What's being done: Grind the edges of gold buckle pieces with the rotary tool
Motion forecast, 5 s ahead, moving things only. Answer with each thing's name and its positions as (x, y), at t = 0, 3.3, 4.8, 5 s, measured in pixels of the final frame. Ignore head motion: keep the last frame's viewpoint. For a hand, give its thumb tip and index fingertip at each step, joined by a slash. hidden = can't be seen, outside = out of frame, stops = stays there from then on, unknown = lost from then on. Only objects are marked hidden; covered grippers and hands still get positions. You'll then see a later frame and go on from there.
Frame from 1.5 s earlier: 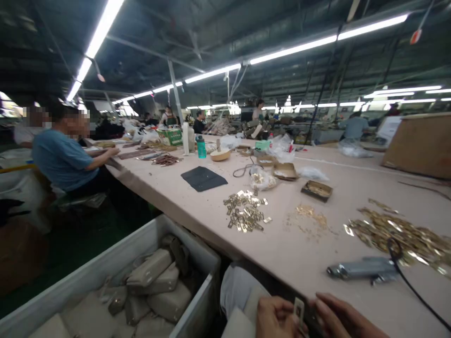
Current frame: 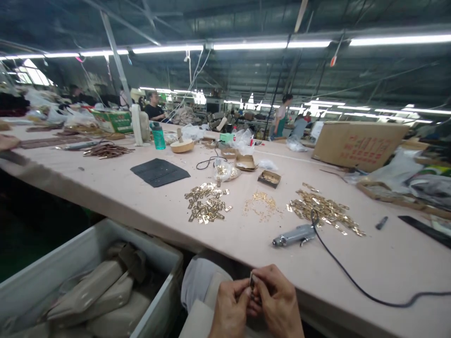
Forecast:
gold rectangular buckle plate: (252, 280) hidden hidden (259, 290)
beige leather handbag: (204, 322) hidden hidden outside

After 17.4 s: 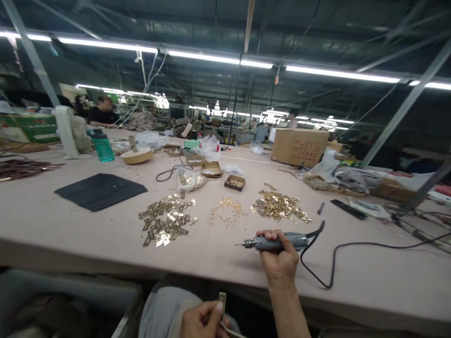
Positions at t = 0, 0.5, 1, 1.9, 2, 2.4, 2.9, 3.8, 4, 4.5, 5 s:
grey corded rotary tool: (276, 242) (271, 269) (271, 279) (272, 287) (273, 288) (274, 290) (274, 286) (276, 214) (267, 211) (277, 215) (282, 218)
right hand: (281, 230)/(283, 237) (273, 263)/(274, 267) (273, 276)/(274, 279) (272, 283)/(271, 288) (271, 284)/(271, 289) (270, 286)/(271, 293) (275, 285)/(272, 283) (263, 217)/(273, 213) (255, 219)/(264, 213) (268, 206)/(274, 210) (278, 215)/(287, 212)

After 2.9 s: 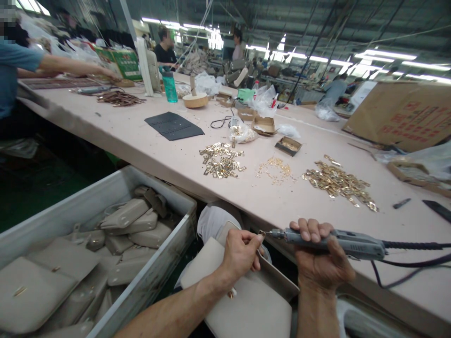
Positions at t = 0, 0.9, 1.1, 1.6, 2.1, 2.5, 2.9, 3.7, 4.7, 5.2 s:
grey corded rotary tool: (328, 241) (341, 187) (329, 181) (338, 188) (343, 193) (345, 202) (346, 202) (346, 200) (335, 196) (337, 197)
beige leather handbag: (242, 298) (244, 279) (244, 278) (253, 268) (261, 268) (260, 270) (254, 273) (255, 270) (259, 256) (259, 256)
right hand: (333, 241)/(325, 238) (321, 184)/(335, 184) (311, 184)/(323, 181) (332, 176)/(335, 183) (341, 189)/(353, 190) (345, 192)/(353, 194) unknown

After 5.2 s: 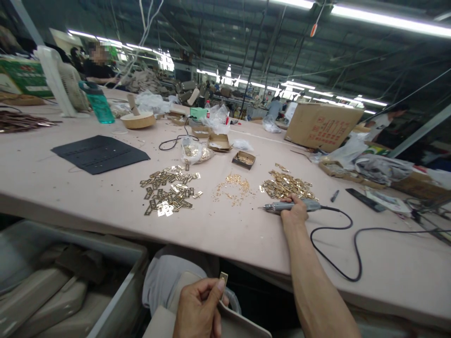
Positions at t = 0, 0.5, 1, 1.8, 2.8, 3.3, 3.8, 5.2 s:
grey corded rotary tool: (292, 207) (293, 207) (294, 208) (281, 271) (241, 276) (243, 279) (293, 293) hidden
gold rectangular buckle plate: (223, 281) (223, 280) (223, 280) (221, 286) hidden hidden (226, 298) (231, 275)
beige leather handbag: (222, 327) (222, 328) (224, 332) outside hidden hidden outside (218, 309)
right hand: (298, 191)/(296, 199) (300, 192)/(296, 198) (299, 192)/(300, 199) (259, 253)/(268, 249) (210, 277)/(218, 271) (210, 281)/(220, 276) (273, 304)/(270, 288) unknown

